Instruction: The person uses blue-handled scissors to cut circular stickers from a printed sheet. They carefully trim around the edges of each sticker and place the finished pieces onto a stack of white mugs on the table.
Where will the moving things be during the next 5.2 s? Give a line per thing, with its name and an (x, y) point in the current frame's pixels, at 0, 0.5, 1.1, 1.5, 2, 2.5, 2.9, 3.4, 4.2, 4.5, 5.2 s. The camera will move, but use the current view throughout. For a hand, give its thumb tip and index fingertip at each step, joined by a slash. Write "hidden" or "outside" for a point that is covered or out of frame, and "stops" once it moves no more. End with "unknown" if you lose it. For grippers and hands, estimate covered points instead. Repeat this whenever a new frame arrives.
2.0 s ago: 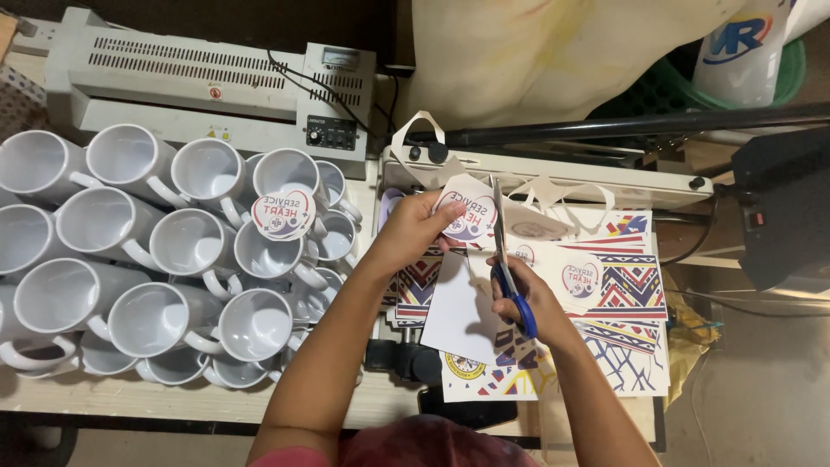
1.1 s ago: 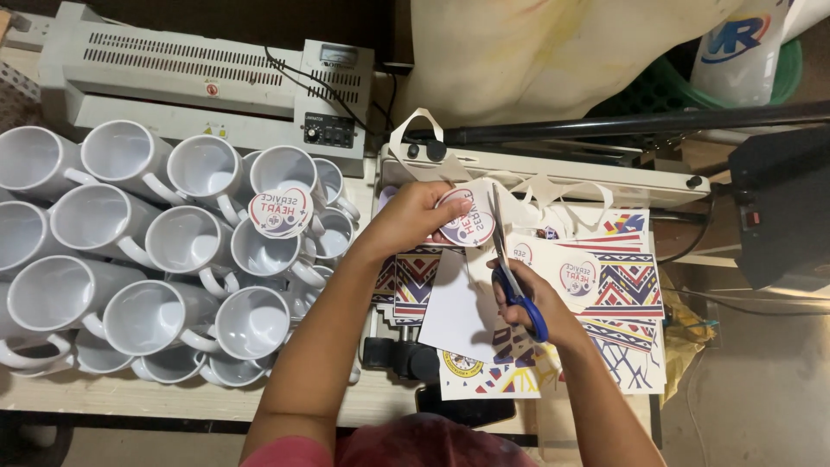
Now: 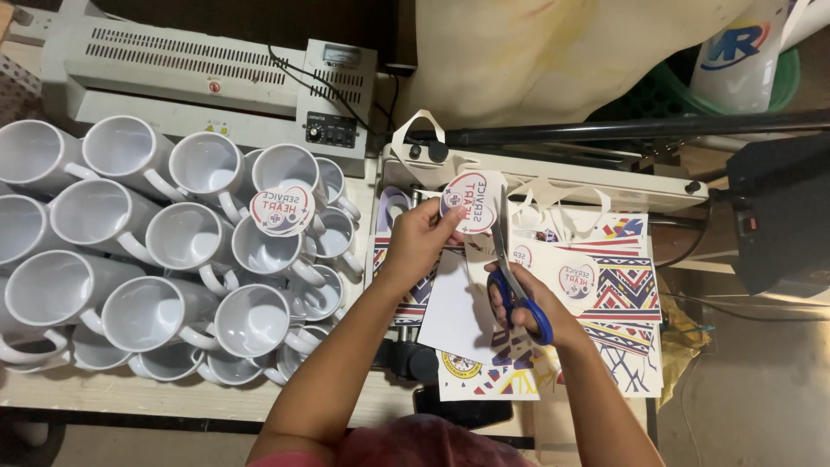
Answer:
blue-handled scissors: (507, 275) (504, 270) (500, 262) (499, 262) (497, 261) (501, 271) (504, 268) (497, 262) (507, 266) (515, 270) (511, 277)
round heart-logo sticker: (472, 202) (475, 203) (482, 204) (481, 204) (479, 205) (470, 205) (479, 216) (486, 220) (477, 227) (474, 234) (459, 232)
left hand: (462, 211)/(468, 215) (468, 212)/(471, 215) (476, 219)/(463, 235) (476, 220)/(471, 231) (475, 220)/(470, 234) (461, 212)/(463, 218) (471, 223)/(475, 230) (475, 226)/(468, 241) (467, 228)/(461, 241) (465, 231)/(467, 240) (452, 224)/(451, 232)
right hand: (520, 319)/(485, 271) (516, 316)/(483, 265) (508, 310)/(477, 256) (506, 309)/(476, 255) (499, 305)/(476, 257) (496, 314)/(484, 267) (514, 317)/(481, 268) (524, 306)/(473, 263) (515, 311)/(489, 261) (520, 317)/(496, 267) (510, 328)/(497, 276)

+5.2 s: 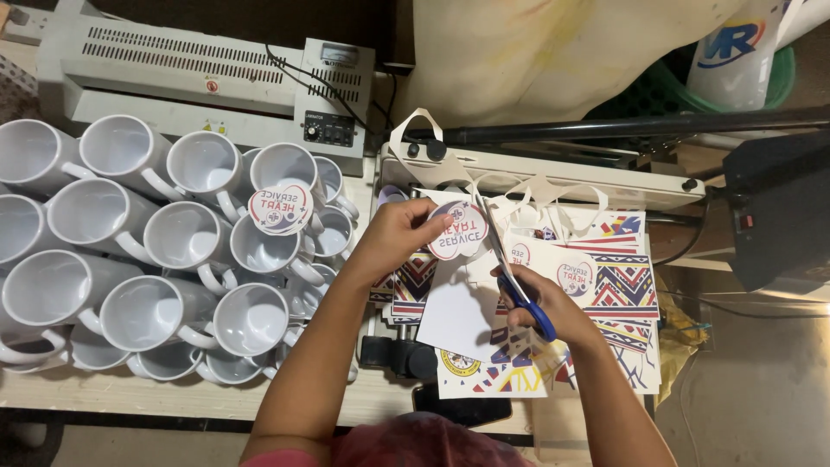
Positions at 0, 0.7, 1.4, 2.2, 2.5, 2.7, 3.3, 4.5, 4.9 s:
blue-handled scissors: (508, 275) (507, 276) (524, 232) (421, 215) (363, 190) (338, 169) (313, 156) (514, 228) (563, 209)
round heart-logo sticker: (456, 230) (457, 234) (470, 269) (364, 268) (310, 239) (282, 214) (266, 215) (297, 206) (297, 206)
heart-logo sticker on white paper: hidden hidden hidden hidden hidden hidden hidden (458, 210) (471, 183)
left hand: (450, 221)/(449, 230) (454, 224)/(448, 233) (471, 245)/(478, 238) (378, 236)/(391, 230) (323, 214)/(344, 188) (300, 234)/(302, 169) (281, 243)/(289, 178) (428, 217)/(429, 207) (469, 214)/(473, 201)
right hand: (508, 326)/(494, 274) (512, 325)/(493, 278) (491, 263)/(506, 225) (398, 252)/(407, 213) (334, 220)/(347, 186) (309, 194)/(329, 164) (296, 200)/(319, 162) (484, 243)/(507, 223) (521, 232)/(536, 202)

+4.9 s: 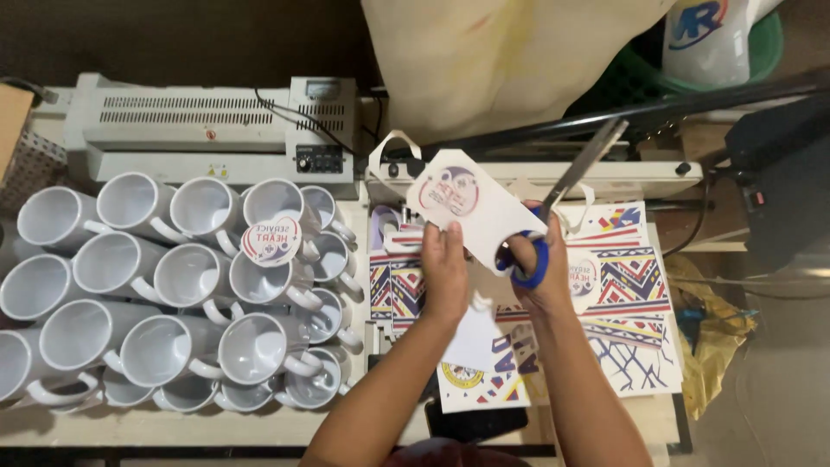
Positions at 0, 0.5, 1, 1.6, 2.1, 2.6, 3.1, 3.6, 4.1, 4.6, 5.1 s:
blue-handled scissors: (550, 208) (587, 190) (593, 197) (486, 273) (491, 270) (494, 265) (502, 263) (509, 267) (503, 260) (502, 257) (507, 254)
heart-logo sticker on white paper: (454, 193) (459, 188) (460, 199) (476, 197) (473, 195) (474, 194) (484, 203) (490, 210) (487, 206) (493, 209) (491, 213)
left hand: (454, 224)/(458, 211) (473, 215)/(471, 202) (452, 203)/(450, 199) (462, 202)/(466, 203) (472, 209)/(481, 211) (471, 208)/(477, 201) (483, 216)/(490, 212) (488, 224)/(493, 220) (486, 219)/(489, 219) (493, 222)/(493, 233) (493, 226)/(490, 240)
right hand: (508, 236)/(524, 204) (553, 221)/(566, 194) (555, 226)/(569, 194) (498, 326)/(462, 269) (503, 316)/(472, 261) (492, 314)/(477, 264) (506, 311)/(482, 262) (530, 318)/(479, 268) (515, 300)/(474, 265) (520, 295)/(478, 277) (516, 288)/(490, 269)

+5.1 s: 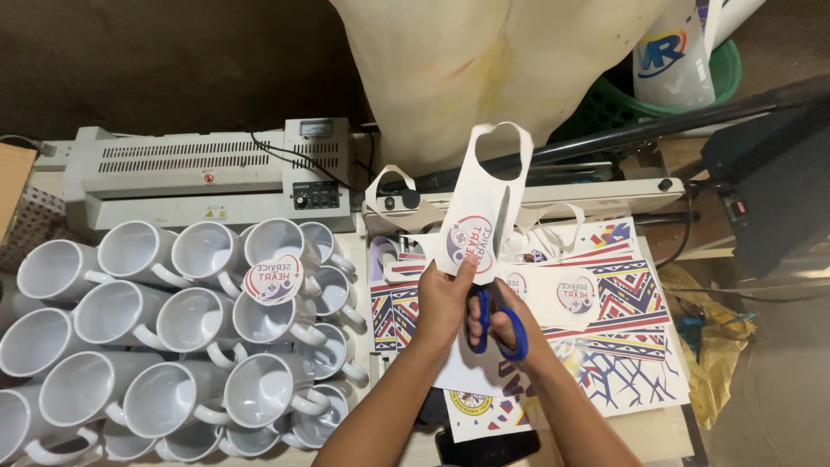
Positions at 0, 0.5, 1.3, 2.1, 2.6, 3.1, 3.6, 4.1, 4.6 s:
blue-handled scissors: (490, 282) (505, 290) (512, 291) stops
left hand: (474, 256)/(473, 269) (453, 247)/(459, 242) (454, 254)/(462, 258) (453, 256)/(453, 271) (452, 241)/(460, 246) (459, 243)/(459, 258) (440, 226)/(440, 223) (478, 246)/(481, 254) (474, 244)/(478, 249)
right hand: (502, 316)/(476, 297) (500, 333)/(488, 292) (516, 338)/(497, 293) (525, 346)/(503, 302) (517, 348)/(502, 302) (520, 348)/(503, 301) (495, 341)/(492, 299) (509, 335)/(489, 290) (505, 336)/(492, 294)

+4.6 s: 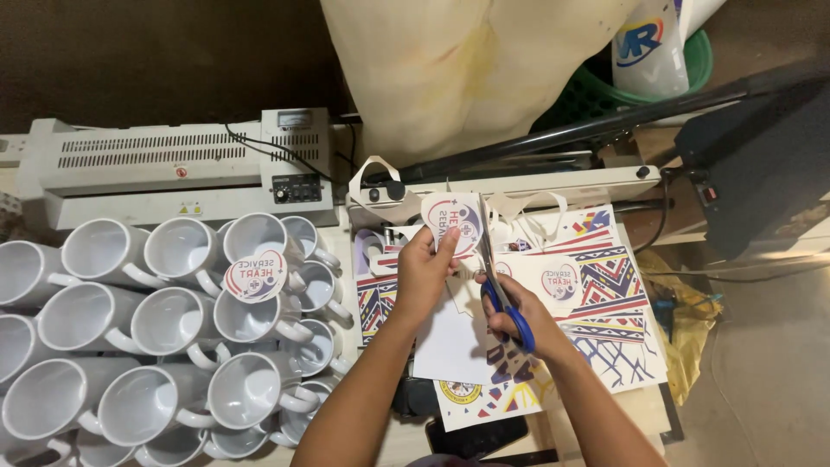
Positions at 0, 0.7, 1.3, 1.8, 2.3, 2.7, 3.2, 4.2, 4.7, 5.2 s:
blue-handled scissors: (494, 283) (496, 278) (497, 281) (501, 285) (502, 288) (502, 290) (497, 282) (508, 283) stops
heart-logo sticker on white paper: (453, 224) (462, 225) (462, 224) (467, 233) (467, 243) (464, 243) (465, 235) stops
left hand: (457, 232)/(460, 238) (460, 232)/(463, 241) (458, 227)/(454, 245) (463, 237)/(454, 251) (466, 241)/(463, 250) (462, 235)/(456, 244) (468, 247)/(477, 253) (470, 250)/(473, 258) (466, 253)/(467, 261) (459, 244)/(463, 252)
right hand: (489, 323)/(475, 283) (503, 325)/(479, 282) (496, 326)/(483, 286) (497, 327)/(484, 288) (511, 334)/(483, 290) (500, 336)/(487, 294) (502, 328)/(479, 284) (509, 329)/(493, 285) (527, 333)/(497, 287) (518, 336)/(499, 291)

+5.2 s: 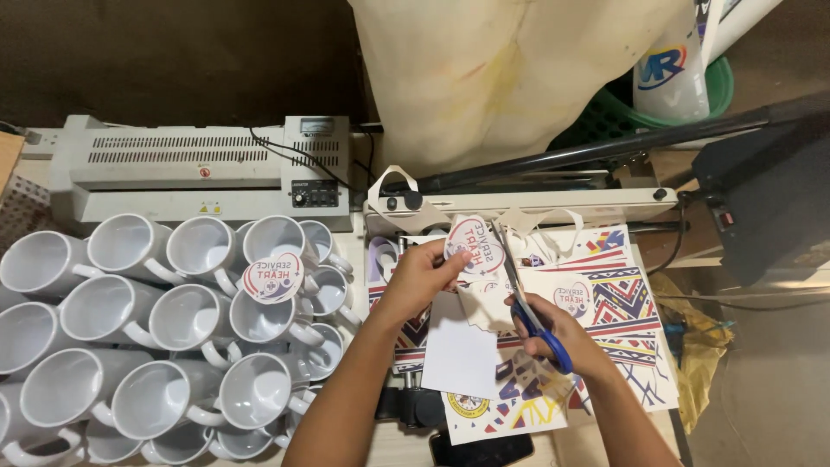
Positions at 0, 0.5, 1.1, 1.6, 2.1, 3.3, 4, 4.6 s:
blue-handled scissors: (520, 301) (521, 305) (522, 307) (494, 302) (360, 240) (427, 249) (515, 269) (538, 273)
heart-logo sticker on white paper: (475, 246) (474, 248) (476, 254) (457, 242) (338, 272) (262, 271) stops
white strip printed with heart logos: (545, 292) (545, 292) (545, 292) (545, 292) (545, 292) (545, 292) (545, 292) (516, 288)
left hand: (469, 256)/(472, 263) (467, 254)/(470, 258) (469, 256)/(461, 271) (440, 251)/(446, 268) (316, 286)/(299, 260) (366, 296)/(354, 278) (468, 317)/(470, 282) (469, 278)/(464, 275)
right hand: (524, 350)/(507, 304) (539, 359)/(503, 307) (532, 357)/(507, 309) (510, 336)/(475, 317) (341, 273)/(346, 234) (408, 276)/(429, 246) (492, 287)/(517, 266) (514, 277)/(533, 260)

